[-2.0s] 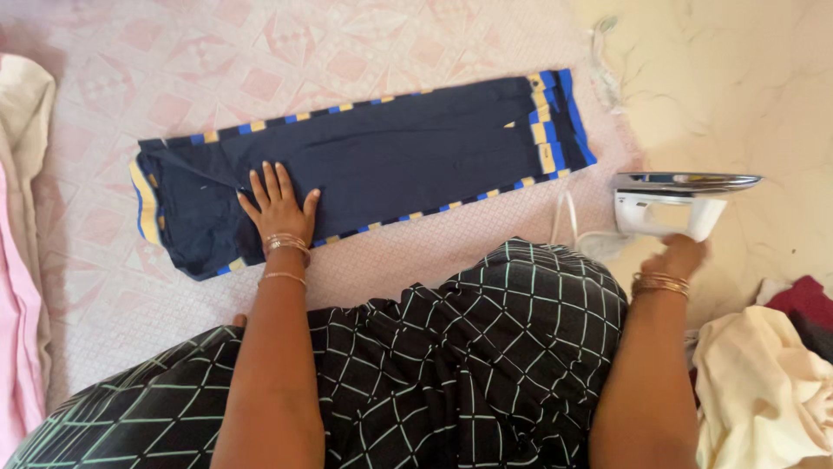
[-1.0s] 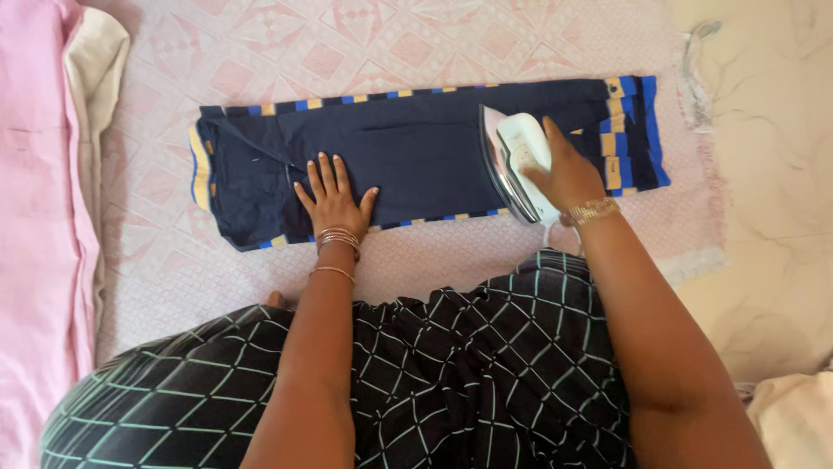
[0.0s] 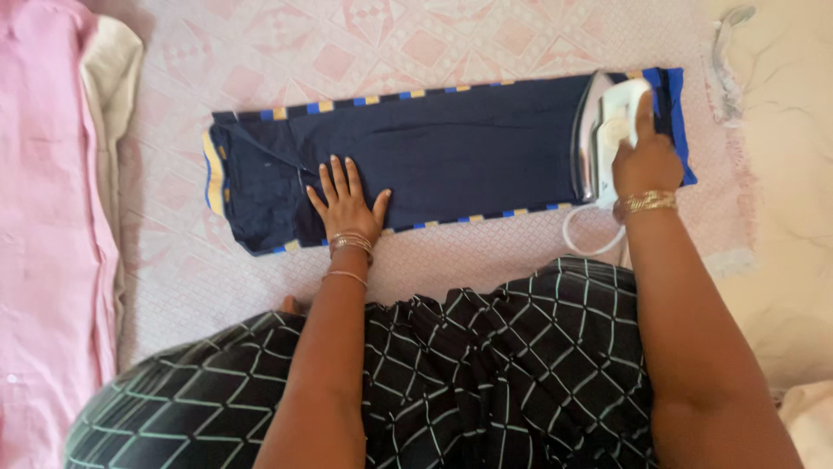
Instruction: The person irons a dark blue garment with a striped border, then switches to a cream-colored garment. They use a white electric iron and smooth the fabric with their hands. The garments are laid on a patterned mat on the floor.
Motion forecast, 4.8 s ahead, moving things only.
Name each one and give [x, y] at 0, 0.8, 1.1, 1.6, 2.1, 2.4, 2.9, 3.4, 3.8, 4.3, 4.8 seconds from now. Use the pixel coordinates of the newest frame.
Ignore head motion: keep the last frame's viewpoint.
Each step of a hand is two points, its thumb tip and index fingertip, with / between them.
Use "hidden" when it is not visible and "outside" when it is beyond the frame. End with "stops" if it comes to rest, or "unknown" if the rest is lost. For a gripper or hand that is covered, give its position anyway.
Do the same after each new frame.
white electric iron: [608, 138] [684, 161] [531, 154] [577, 132] [447, 182] [563, 129] [419, 184] [413, 185] [393, 192] [326, 193] [316, 163]
left hand: [389, 190]/[346, 158] [387, 189]/[345, 157] [387, 189]/[345, 157] [384, 190]/[340, 159] [383, 190]/[340, 158] [382, 190]/[337, 158] [374, 187]/[335, 155] [373, 187]/[335, 156] [333, 237]/[317, 194] [227, 222]/[201, 194] [202, 163]/[183, 147]
right hand: [625, 140]/[655, 85] [697, 162]/[751, 117] [554, 173]/[571, 133] [581, 140]/[605, 84] [476, 196]/[462, 153] [571, 138]/[591, 80] [454, 192]/[432, 151] [446, 190]/[426, 145] [406, 202]/[389, 155] [331, 190]/[327, 139] [323, 159]/[322, 108]

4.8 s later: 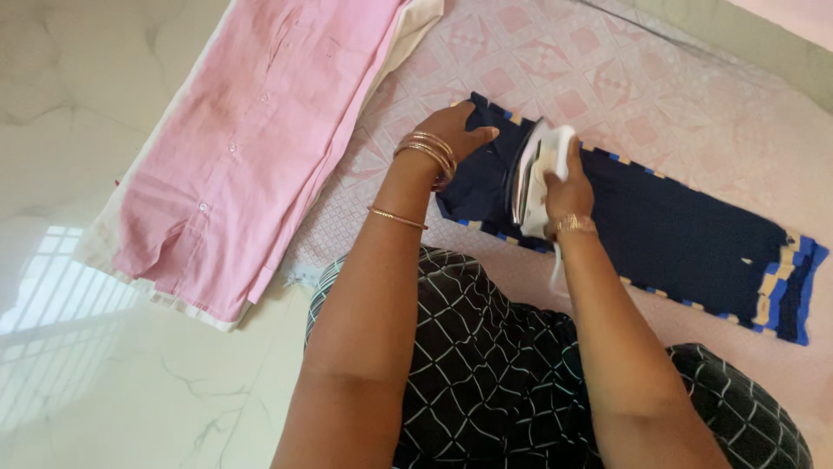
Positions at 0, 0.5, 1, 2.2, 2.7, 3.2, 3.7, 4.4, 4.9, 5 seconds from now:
white electric iron: [538, 176] [518, 164] [493, 193] [508, 180] [527, 194] [528, 230] [571, 188] [617, 223] [634, 221] [635, 237]
left hand: [496, 134]/[471, 110] [502, 128]/[475, 102] [503, 130]/[479, 103] [493, 140]/[470, 116] [491, 140]/[466, 113] [493, 145]/[469, 121] [497, 153]/[475, 127] stops
right hand: [548, 176]/[576, 139] [523, 163]/[551, 122] [502, 191]/[528, 151] [511, 187]/[536, 145] [538, 195]/[562, 151] [539, 241]/[559, 199] [582, 191]/[613, 153] [630, 228]/[665, 193] [648, 226]/[685, 193] [647, 244]/[684, 211]

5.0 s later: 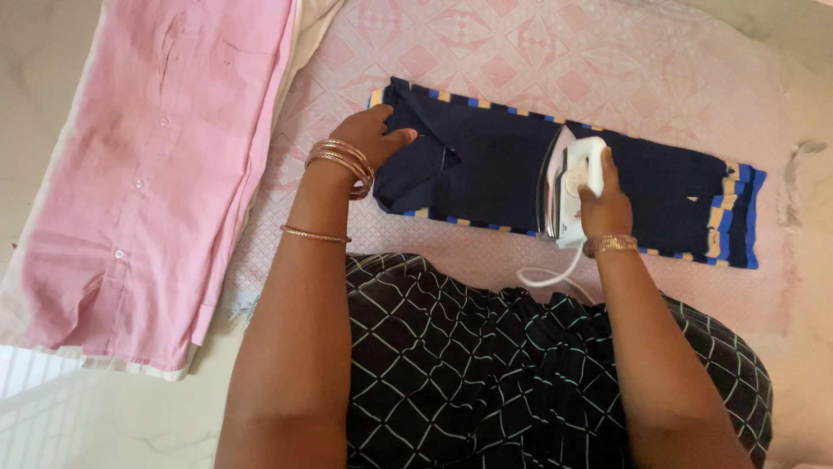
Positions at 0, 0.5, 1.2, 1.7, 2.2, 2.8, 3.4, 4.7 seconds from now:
white electric iron: [570, 184] [592, 168] [616, 192] [641, 194] [632, 197] [649, 198] [643, 189] [681, 192]
left hand: [412, 136]/[386, 108] [414, 138]/[388, 110] [407, 143]/[382, 114] [409, 201]/[393, 167] [413, 206]/[404, 185] [378, 193]/[373, 187] [493, 192]/[458, 164] [514, 210]/[506, 169]
right hand: [583, 187]/[610, 148] [606, 171]/[637, 132] [630, 194]/[661, 158] [653, 198]/[689, 161] [643, 205]/[679, 167] [655, 206]/[694, 165] [648, 199]/[683, 158] [686, 196]/[730, 159]

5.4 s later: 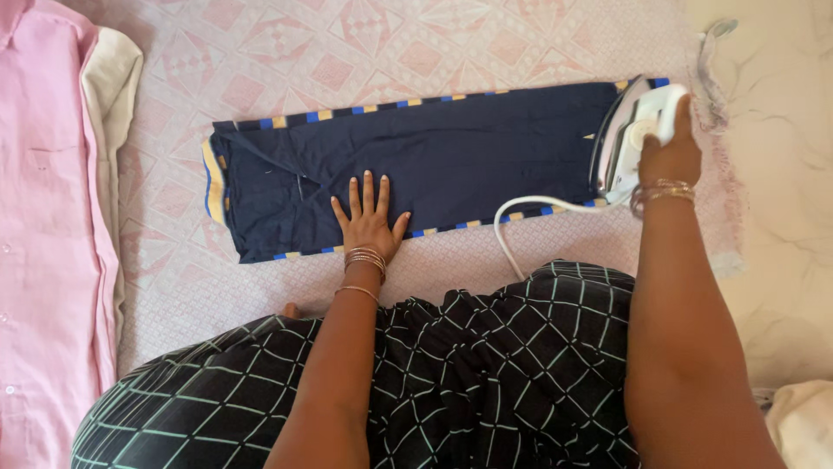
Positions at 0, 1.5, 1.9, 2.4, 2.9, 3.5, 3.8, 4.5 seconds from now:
white electric iron: [634, 138] [537, 149] [565, 143] [591, 141] [635, 143] [641, 158] [469, 198] [426, 201]
left hand: [408, 215]/[384, 177] [405, 213]/[380, 175] [404, 212]/[379, 174] [405, 213]/[379, 174] [406, 211]/[380, 174] [406, 212]/[374, 173] [404, 212]/[371, 174] [375, 197]/[347, 172]
right hand: [648, 142]/[689, 97] [549, 155]/[567, 101] [576, 153]/[605, 100] [604, 149]/[638, 98] [651, 147]/[695, 102] [651, 164]/[695, 121] [496, 200]/[498, 150] [456, 211]/[433, 170]

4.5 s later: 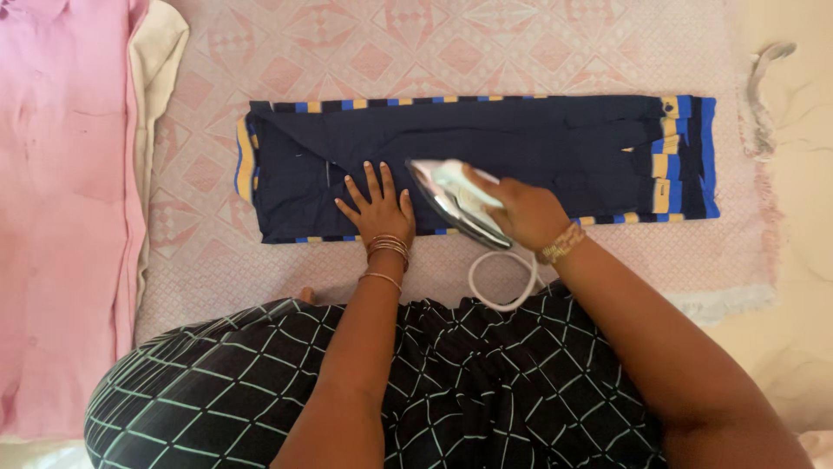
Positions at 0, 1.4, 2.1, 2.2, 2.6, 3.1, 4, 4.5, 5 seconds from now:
white electric iron: [459, 199] [516, 158] [590, 158] [606, 149] [627, 150] [476, 182] [489, 178] [569, 175] [516, 162]
right hand: [489, 212]/[471, 170] [530, 163]/[543, 111] [604, 165]/[636, 116] [619, 152]/[656, 107] [637, 153]/[684, 107] [499, 197]/[503, 146] [509, 191]/[517, 141] [580, 179]/[610, 131] [528, 168]/[542, 117]

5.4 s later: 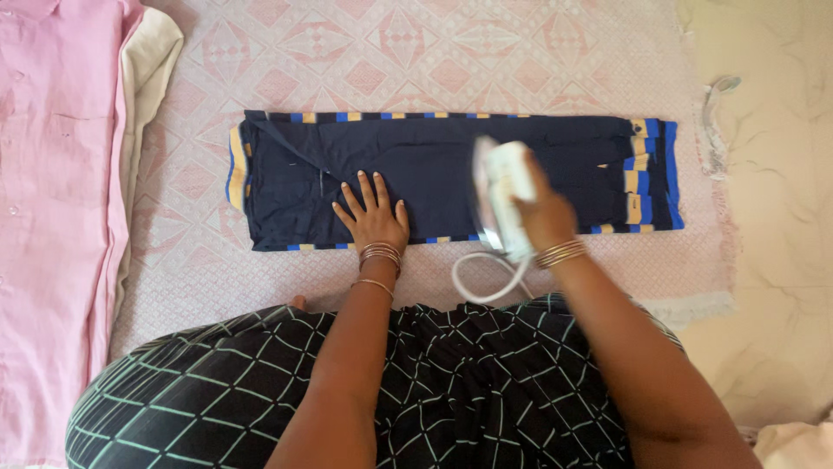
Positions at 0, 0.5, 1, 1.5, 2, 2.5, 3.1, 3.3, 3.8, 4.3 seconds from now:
white electric iron: [502, 195] [434, 199] [379, 187] [332, 170] [281, 163] [270, 177] [272, 210] [284, 230] [343, 236] [380, 254]
left hand: [400, 203]/[375, 175] [464, 209]/[422, 193] [384, 180]/[357, 171] [332, 157]/[303, 148] [272, 147]/[235, 134] [257, 163]/[212, 146] [259, 197]/[207, 186] [272, 220]/[220, 205] [336, 229]/[297, 200] [378, 255]/[345, 221]
right hand: [514, 198]/[531, 151] [521, 205]/[549, 164] [528, 217]/[533, 184] [526, 217]/[523, 187] [530, 205]/[521, 184] [536, 205]/[526, 183] [541, 207]/[532, 183] [539, 209]/[532, 184] [534, 205]/[528, 181] [534, 202]/[526, 179]

